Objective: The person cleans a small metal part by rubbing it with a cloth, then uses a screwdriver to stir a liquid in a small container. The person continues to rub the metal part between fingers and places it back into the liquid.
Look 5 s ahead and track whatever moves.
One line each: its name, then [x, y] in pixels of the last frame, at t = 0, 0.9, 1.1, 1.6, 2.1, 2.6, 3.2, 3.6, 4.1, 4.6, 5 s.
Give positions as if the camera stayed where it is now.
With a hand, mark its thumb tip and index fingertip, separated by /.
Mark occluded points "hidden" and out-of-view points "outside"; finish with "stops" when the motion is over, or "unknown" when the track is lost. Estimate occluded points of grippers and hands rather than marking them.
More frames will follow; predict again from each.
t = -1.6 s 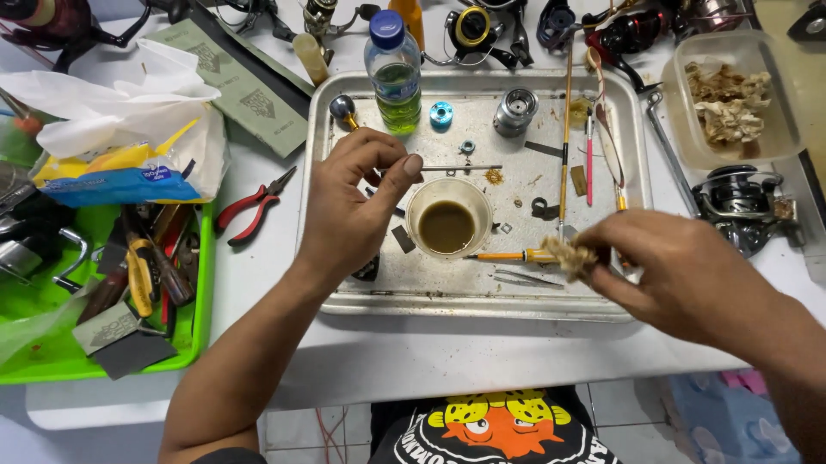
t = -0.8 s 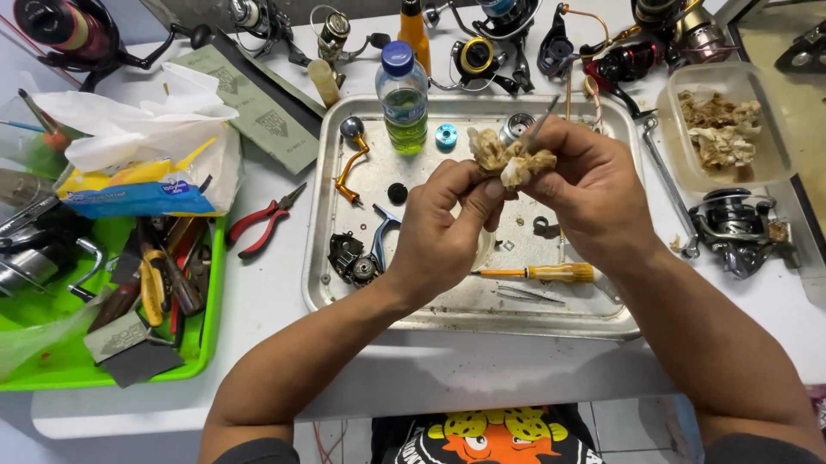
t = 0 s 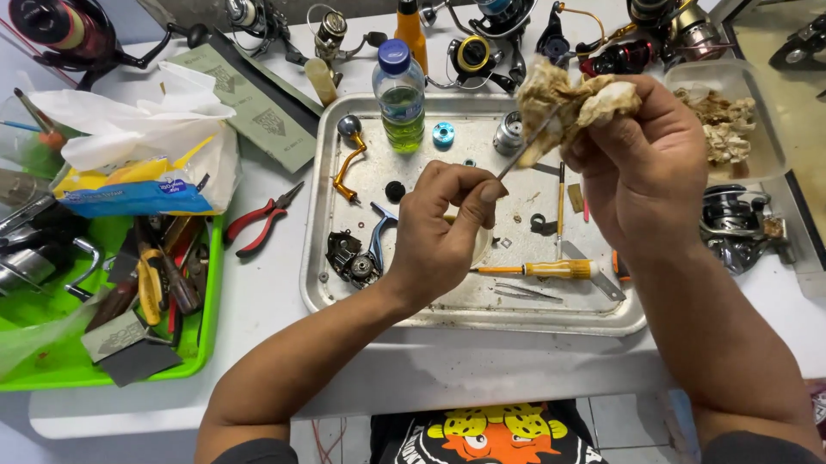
thin metal shaft: [527, 147] [524, 138] [537, 155] [520, 173] [507, 188] [524, 175] [564, 162] [584, 187] [576, 202] [566, 220] [566, 220]
crumpled stained cloth: [568, 103] [508, 159] [511, 164] [517, 187] [518, 195] [508, 199] [495, 171] [444, 189] [468, 218] [556, 281] [543, 286]
left hand: [495, 188]/[500, 202] [492, 182]/[497, 192] [505, 195]/[502, 205] [492, 182]/[488, 177] [503, 198]/[492, 168] [507, 200]/[482, 174] [477, 171]/[467, 153] [436, 218]/[426, 184] [463, 233]/[449, 195] [463, 285]/[445, 194] [458, 288]/[444, 191]
right hand: [602, 119]/[601, 104] [520, 187]/[512, 162] [530, 170]/[523, 163] [545, 156]/[529, 156] [515, 175]/[504, 172] [536, 152]/[531, 160] [579, 116]/[598, 141] [579, 175]/[598, 192] [518, 227]/[518, 174] [567, 295]/[564, 281] [542, 289]/[538, 254]

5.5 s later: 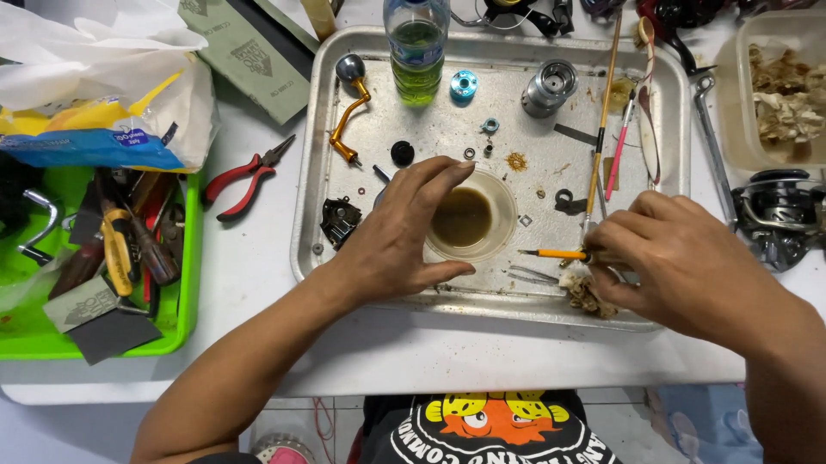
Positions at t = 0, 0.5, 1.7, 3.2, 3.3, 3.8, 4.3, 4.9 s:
yellow screwdriver: [581, 255] [570, 244] [610, 183] [538, 219] [539, 235] [556, 238] [540, 272] [523, 265]
small translucent plastic cup: [470, 215] [470, 215] [470, 215] [470, 220] [472, 219] [472, 238] [474, 267] [476, 265]
left hand: [472, 273]/[465, 168] [499, 275]/[482, 222] [470, 280]/[456, 185] [478, 264]/[456, 196] [477, 261]/[457, 199] [465, 291]/[454, 190] [456, 316]/[466, 204] [464, 311]/[475, 220]
right hand: [590, 277]/[591, 246] [576, 258]/[577, 238] [629, 186]/[613, 152] [542, 231]/[525, 219] [542, 246]/[528, 235] [567, 260]/[557, 235] [562, 292]/[540, 262] [538, 282]/[515, 251]

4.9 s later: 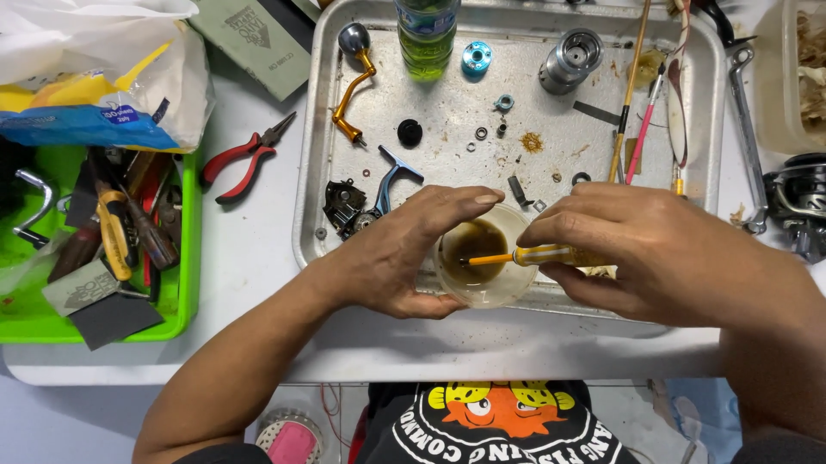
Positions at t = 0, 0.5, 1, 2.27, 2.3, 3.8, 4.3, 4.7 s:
yellow screwdriver: [536, 255] [535, 249] [550, 234] [637, 201] [638, 199] [648, 275] stops
small translucent plastic cup: [485, 255] [485, 252] [483, 243] stops
tiny metal bearing: [464, 261] [464, 257] [459, 248] [466, 224] [468, 224] hidden hidden hidden
left hand: [472, 302]/[485, 207] [469, 298]/[485, 203] [472, 292]/[482, 193] [458, 233]/[459, 225] [460, 233]/[460, 225] [478, 228]/[498, 210] [485, 234]/[518, 222] [483, 220]/[487, 206]
right hand: [550, 274]/[527, 241] [550, 270]/[530, 240] [575, 252]/[551, 215] [648, 222]/[651, 205] [647, 222]/[652, 207] [523, 365]/[530, 216] [526, 365]/[533, 209] [528, 369]/[537, 203]

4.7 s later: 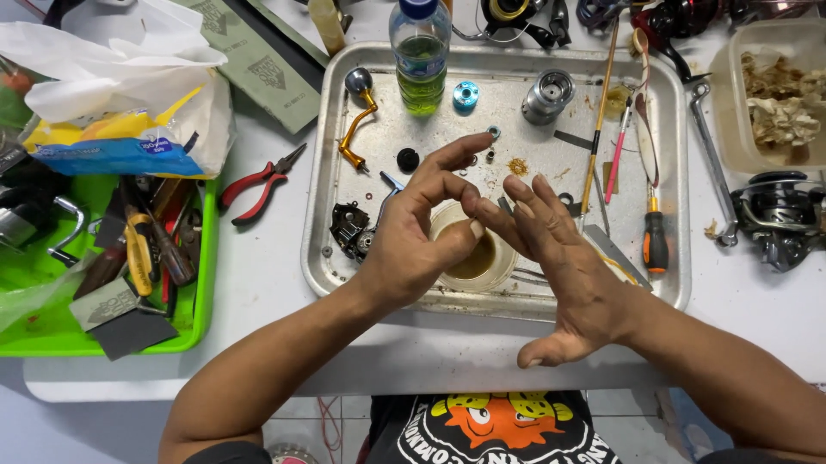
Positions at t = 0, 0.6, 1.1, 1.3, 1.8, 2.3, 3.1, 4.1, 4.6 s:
left hand: [475, 229]/[478, 216] [483, 243]/[498, 228] [474, 229]/[477, 217] [470, 227]/[476, 213] [470, 221]/[475, 210] [497, 246]/[509, 234] [499, 243]/[505, 236] [483, 233]/[500, 217] [483, 238]/[499, 225]
right hand: [521, 364]/[520, 211] [516, 363]/[506, 213] [520, 360]/[496, 213] [518, 362]/[495, 211] [516, 361]/[494, 209] [513, 364]/[488, 212] [521, 366]/[491, 212] [528, 358]/[508, 211] [529, 362]/[507, 212]

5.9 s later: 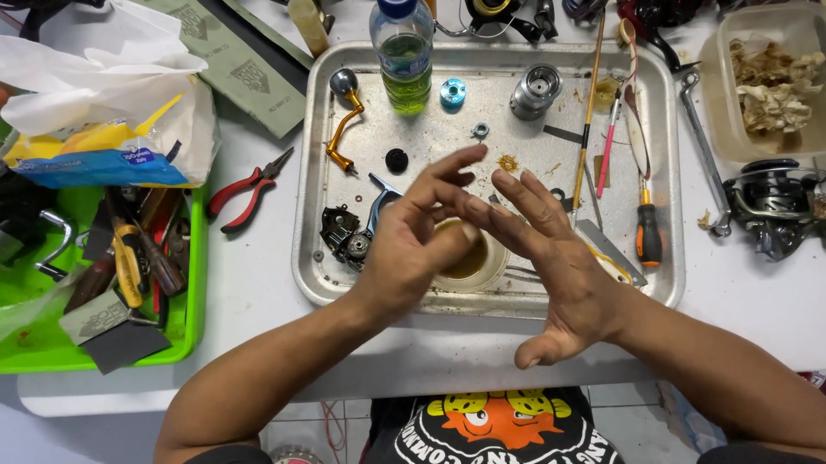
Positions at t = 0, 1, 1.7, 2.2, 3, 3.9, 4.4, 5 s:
tiny metal bearing: hidden [469, 222] [470, 223] hidden hidden [479, 239] [484, 244] [483, 245]
left hand: [470, 232]/[481, 215] [470, 234]/[467, 224] [470, 236]/[467, 227] [498, 254]/[505, 243] [482, 251]/[501, 233] [485, 249]/[485, 239] [487, 251]/[491, 241] [490, 255]/[489, 245]
right hand: [520, 364]/[488, 210] [484, 286]/[478, 215] [480, 289]/[477, 214] [480, 298]/[473, 215] [501, 345]/[513, 222] [492, 242]/[478, 229] [478, 248]/[475, 225] [480, 251]/[497, 241]

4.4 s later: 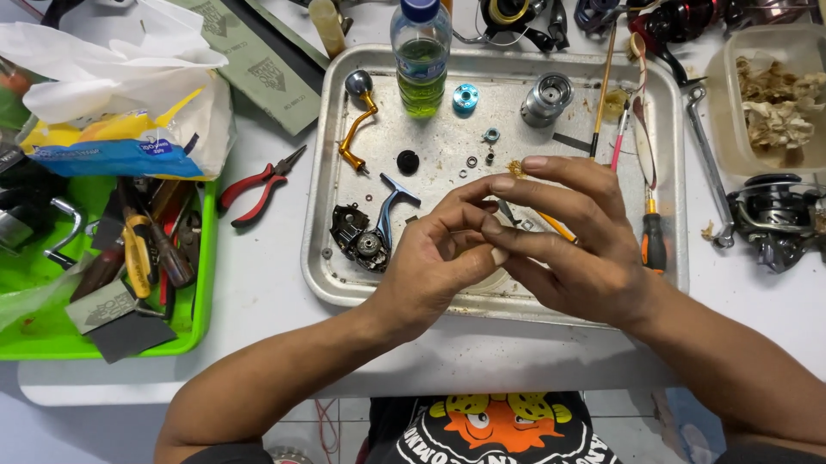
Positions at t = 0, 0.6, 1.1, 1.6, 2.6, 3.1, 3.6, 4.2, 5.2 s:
tiny metal bearing: [497, 245] [495, 246] [463, 216] [458, 205] [459, 210] hidden hidden hidden [469, 218]
left hand: [499, 252]/[503, 242] [501, 256]/[501, 246] [468, 223]/[471, 208] [458, 215]/[455, 205] [464, 220]/[462, 207] [470, 221]/[468, 207] [487, 234]/[495, 220] [479, 234]/[484, 211] [472, 225]/[464, 215]
right hand: [491, 248]/[489, 226] [493, 251]/[510, 242] [477, 296]/[478, 227] [490, 316]/[511, 210] [497, 337]/[506, 204] [505, 343]/[484, 207] [510, 346]/[489, 208] [514, 347]/[495, 208] [526, 353]/[495, 211]

